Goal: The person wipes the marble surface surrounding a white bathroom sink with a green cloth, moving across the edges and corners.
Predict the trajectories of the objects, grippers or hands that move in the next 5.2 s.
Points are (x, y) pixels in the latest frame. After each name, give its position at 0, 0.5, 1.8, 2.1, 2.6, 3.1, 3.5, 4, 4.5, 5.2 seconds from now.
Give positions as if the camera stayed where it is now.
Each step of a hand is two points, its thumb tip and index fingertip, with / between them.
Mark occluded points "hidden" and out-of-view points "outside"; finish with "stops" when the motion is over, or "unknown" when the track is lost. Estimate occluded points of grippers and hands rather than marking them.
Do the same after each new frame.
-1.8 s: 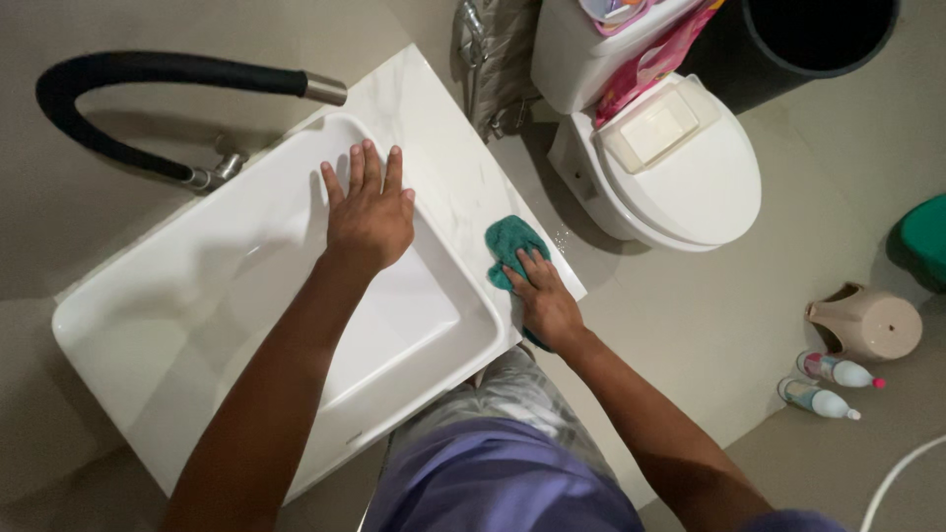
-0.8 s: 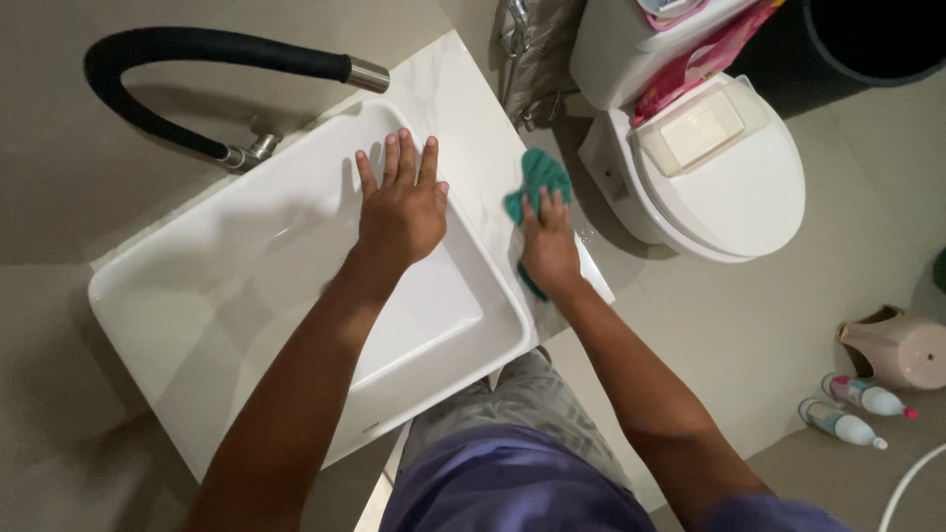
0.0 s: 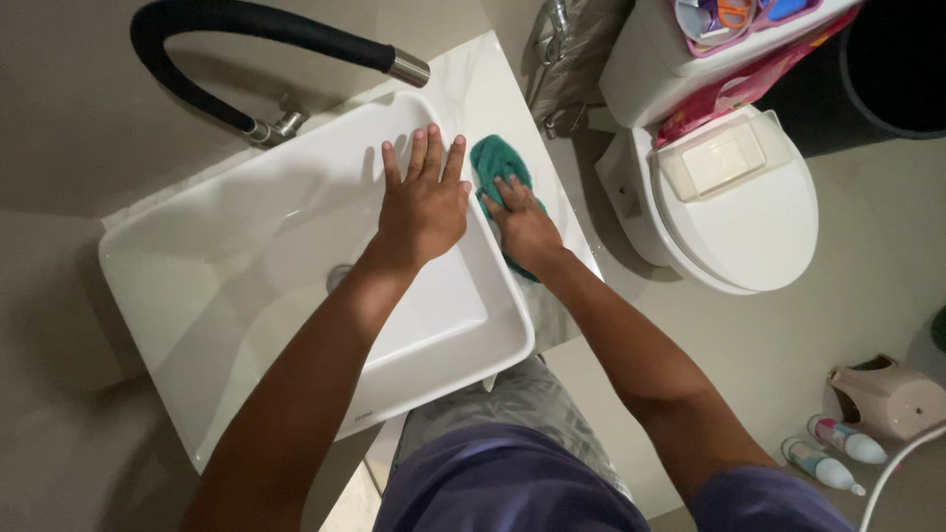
green cloth: (500, 177) (535, 170) (497, 176) (503, 185) (472, 155) (415, 186) (437, 182) (451, 183) (454, 180) (440, 164)
black flexible faucet spout: (204, 12) (204, 12) (163, 48) (163, 37) (172, 110) stops
left hand: (465, 189)/(459, 143) (463, 194)/(454, 148) (383, 108)/(387, 81) (360, 70)/(369, 60) (353, 193)/(354, 165) (389, 184)/(395, 146) (425, 188)/(429, 167) (422, 200)/(455, 193) (443, 189)/(435, 194) (429, 184)/(434, 175)
right hand: (509, 222)/(487, 194) (537, 215)/(524, 179) (500, 210)/(487, 186) (509, 223)/(504, 196) (475, 141)/(474, 120) (501, 175)/(501, 156) (543, 249)/(542, 224) (527, 287)/(543, 237) (525, 285)/(540, 236) (510, 285)/(528, 235)

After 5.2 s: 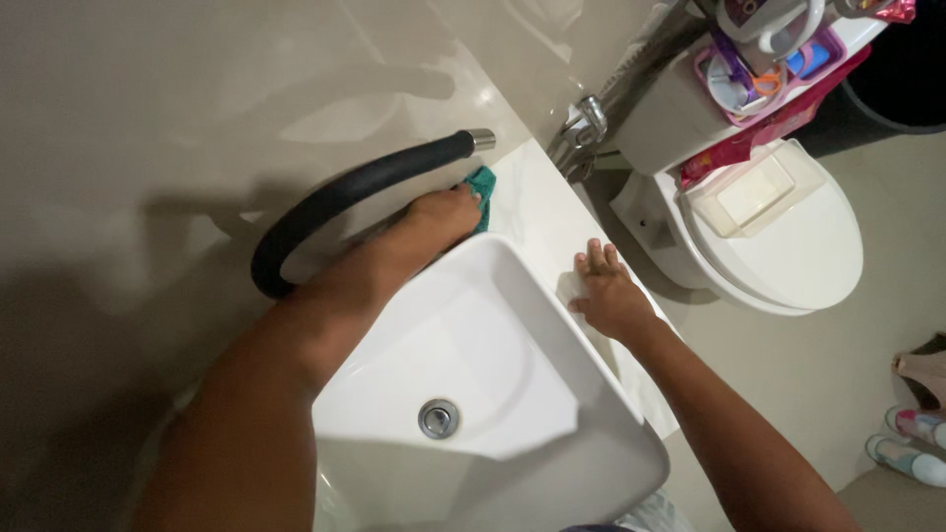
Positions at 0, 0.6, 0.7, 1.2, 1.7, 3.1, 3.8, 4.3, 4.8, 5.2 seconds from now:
green cloth: (480, 194) (521, 166) (484, 185) (493, 182) (518, 165) (556, 183) (557, 194) (529, 148) (549, 251) (508, 178)
left hand: (472, 215)/(473, 204) (510, 183)/(506, 176) (469, 197)/(463, 197) (480, 207)/(478, 208) (508, 181)/(502, 170) (555, 222)/(554, 219) (563, 228)/(560, 228) (539, 165)/(523, 168) (554, 247)/(550, 238) (500, 192)/(498, 188)
right hand: (571, 309)/(582, 256) (567, 311)/(577, 254) (565, 307)/(577, 253) (563, 308)/(576, 254) (560, 311)/(572, 256) (554, 314)/(565, 258) (592, 329)/(595, 302) (586, 367)/(587, 312) (598, 357)/(589, 310) (586, 365)/(588, 312)

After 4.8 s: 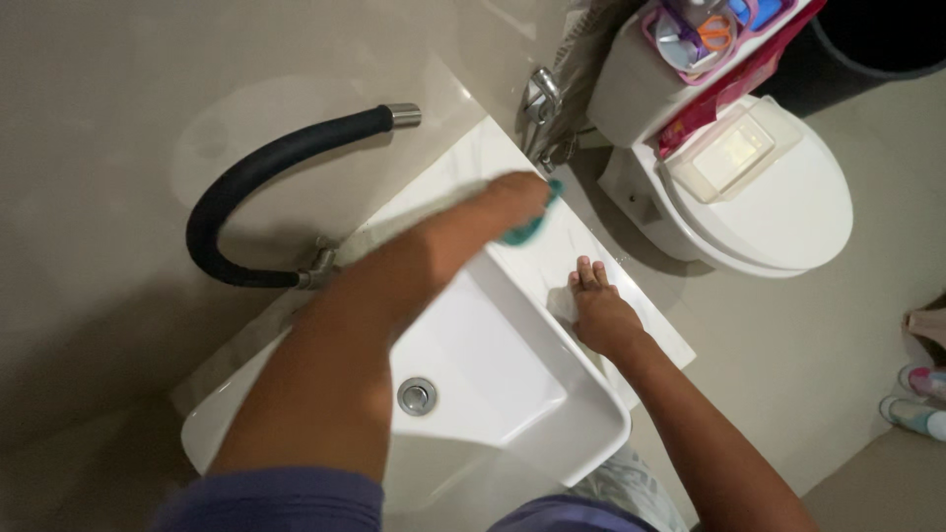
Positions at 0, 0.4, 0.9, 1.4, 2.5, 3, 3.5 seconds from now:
green cloth: (532, 219) (480, 151) (480, 195) (424, 182) (485, 195) (497, 194) (505, 182)
left hand: (536, 214)/(532, 206) (475, 166)/(473, 162) (466, 189)/(461, 179) (416, 200)/(415, 205) (476, 184)/(478, 183) (504, 181)/(499, 184) (517, 170)/(509, 173)
right hand: (591, 318)/(577, 272) (579, 327)/(575, 274) (580, 330)/(573, 273) (573, 329)/(571, 273) (577, 331)/(572, 272) (578, 333)/(568, 278) (562, 330)/(563, 294)

